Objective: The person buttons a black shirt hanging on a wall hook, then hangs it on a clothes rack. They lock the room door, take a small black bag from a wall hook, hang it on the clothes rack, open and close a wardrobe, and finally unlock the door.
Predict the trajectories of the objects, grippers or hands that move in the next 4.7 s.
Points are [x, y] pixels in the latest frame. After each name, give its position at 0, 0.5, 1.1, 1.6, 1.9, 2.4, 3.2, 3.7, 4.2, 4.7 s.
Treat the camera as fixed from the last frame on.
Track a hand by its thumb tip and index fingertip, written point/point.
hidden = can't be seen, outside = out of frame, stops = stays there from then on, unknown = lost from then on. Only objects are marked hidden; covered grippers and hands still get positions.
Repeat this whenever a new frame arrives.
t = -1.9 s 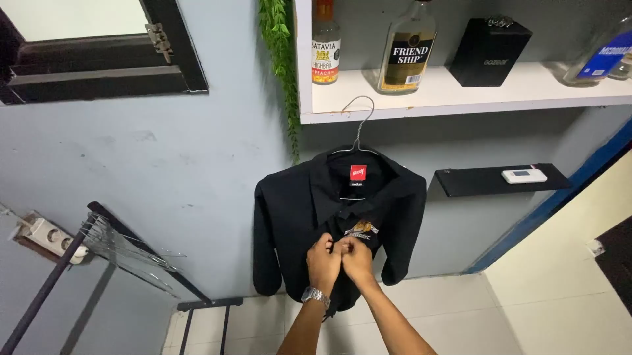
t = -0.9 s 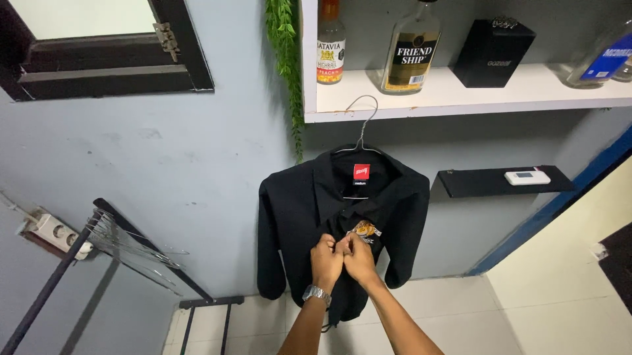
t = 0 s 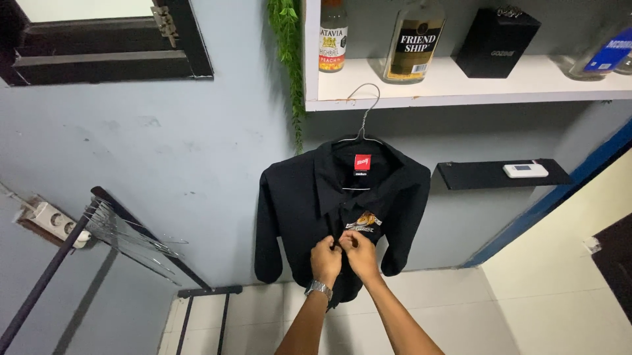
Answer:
left hand: [336, 249]/[337, 246] [335, 253]/[330, 256] [345, 265]/[331, 258] [337, 260]/[333, 257] [336, 258]/[329, 249] [358, 264]/[330, 244] [345, 264]/[329, 251] [348, 257]/[337, 242] [347, 256]/[337, 242] [357, 259]/[343, 247]
right hand: [340, 240]/[339, 237] [347, 250]/[342, 249] [353, 262]/[351, 257] [352, 269]/[352, 268] [362, 253]/[361, 250] [359, 250]/[362, 247] [353, 255]/[351, 254] [351, 260]/[355, 243] [353, 254]/[355, 242] [357, 261]/[349, 250]

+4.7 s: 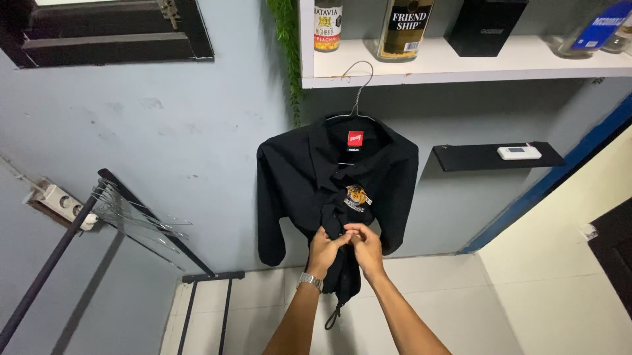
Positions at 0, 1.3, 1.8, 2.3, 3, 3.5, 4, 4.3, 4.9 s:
left hand: [352, 235]/[339, 225] [341, 232]/[329, 225] [338, 229]/[327, 220] [337, 230]/[332, 225] [333, 224]/[327, 229] [336, 231]/[333, 236] [325, 223]/[328, 233] [320, 221]/[326, 227] [359, 237]/[350, 235]
right hand: [352, 237]/[344, 227] [341, 232]/[340, 226] [340, 231]/[338, 226] [342, 230]/[341, 229] [331, 246]/[335, 235] [338, 237]/[340, 229] [353, 233]/[349, 227] [332, 246]/[337, 240] [361, 223]/[355, 220]

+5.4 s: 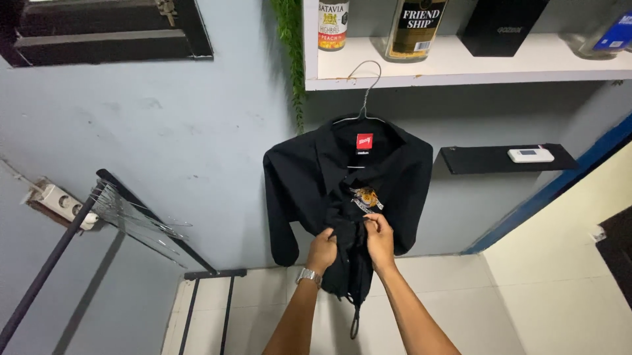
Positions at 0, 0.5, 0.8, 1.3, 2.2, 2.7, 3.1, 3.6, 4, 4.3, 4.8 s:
black shirt with wire hanger: [346, 199] [338, 200] [334, 199] [336, 199] [340, 195] [337, 195] stops
left hand: [337, 238]/[333, 231] [327, 219]/[327, 217] [323, 218]/[318, 215] [321, 214]/[314, 213] [341, 226]/[336, 226] [350, 228]/[347, 226] [342, 221]/[340, 221] [346, 222]/[342, 224] [345, 223]/[342, 229] stops
right hand: [368, 221]/[365, 218] [356, 227]/[349, 227] [339, 235]/[336, 234] [338, 238]/[343, 242] [363, 235]/[371, 203] [352, 227]/[357, 223] [344, 236]/[342, 223] [352, 230]/[354, 213] [354, 228]/[360, 214] [352, 226]/[356, 217] [350, 230]/[353, 219]

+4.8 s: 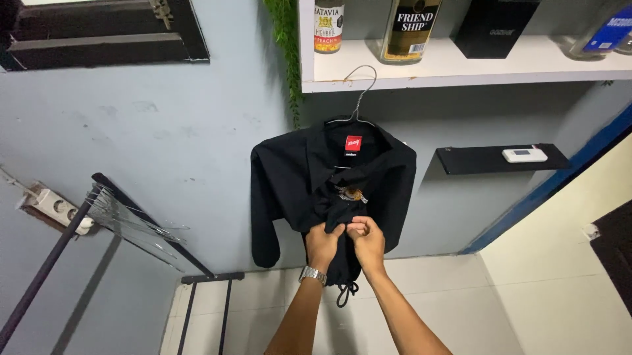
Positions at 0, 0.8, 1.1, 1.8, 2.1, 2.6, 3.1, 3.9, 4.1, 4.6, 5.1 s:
left hand: [341, 224]/[338, 233] [355, 226]/[351, 231] [347, 225]/[348, 230] [343, 227]/[328, 220] [343, 225]/[338, 228] [341, 224]/[341, 225] [340, 219]/[341, 221] [354, 222]/[328, 225] [340, 221]/[337, 229] [335, 213]/[322, 217] [344, 229]/[338, 218]
right hand: [348, 232]/[352, 221] [359, 229]/[355, 218] [363, 227]/[360, 220] [348, 228]/[346, 233] [346, 231]/[348, 234] [347, 225]/[350, 228] [345, 222]/[348, 221] [353, 227]/[349, 226] [354, 225]/[348, 218] [353, 224]/[354, 208] [353, 220]/[356, 209]

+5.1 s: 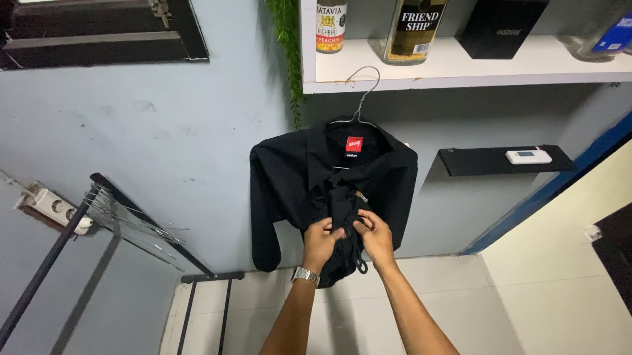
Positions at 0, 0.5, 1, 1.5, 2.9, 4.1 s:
left hand: [345, 231]/[339, 220] [343, 221]/[335, 218] [341, 225]/[333, 216] [339, 228]/[334, 216] [344, 227]/[333, 219] [336, 211]/[331, 215]
right hand: [354, 223]/[357, 211] [346, 229]/[353, 214] [349, 229]/[354, 212] [346, 231]/[346, 229] [346, 231]/[346, 232] [353, 213]/[358, 202]

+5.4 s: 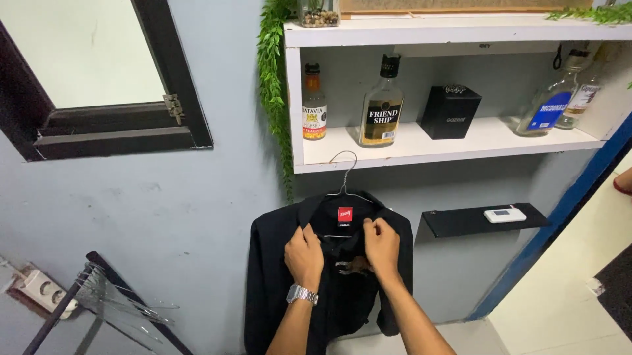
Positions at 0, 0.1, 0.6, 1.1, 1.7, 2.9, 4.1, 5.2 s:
black shirt with wire hanger: [334, 266] [333, 268] [346, 271] [346, 271] [341, 276] [335, 270] [330, 305] outside
left hand: [306, 225]/[316, 238] [305, 228]/[315, 241] [317, 228]/[314, 244] [302, 228]/[306, 228] [311, 226]/[313, 239] [314, 215]/[310, 222] [293, 250]/[296, 244] outside/[209, 353]
right hand: [368, 221]/[369, 237] [368, 218]/[369, 234] [372, 212]/[375, 228] [382, 203]/[385, 222] [364, 233]/[370, 245] [368, 211]/[377, 201] [362, 239]/[357, 236] [280, 307]/[277, 301]

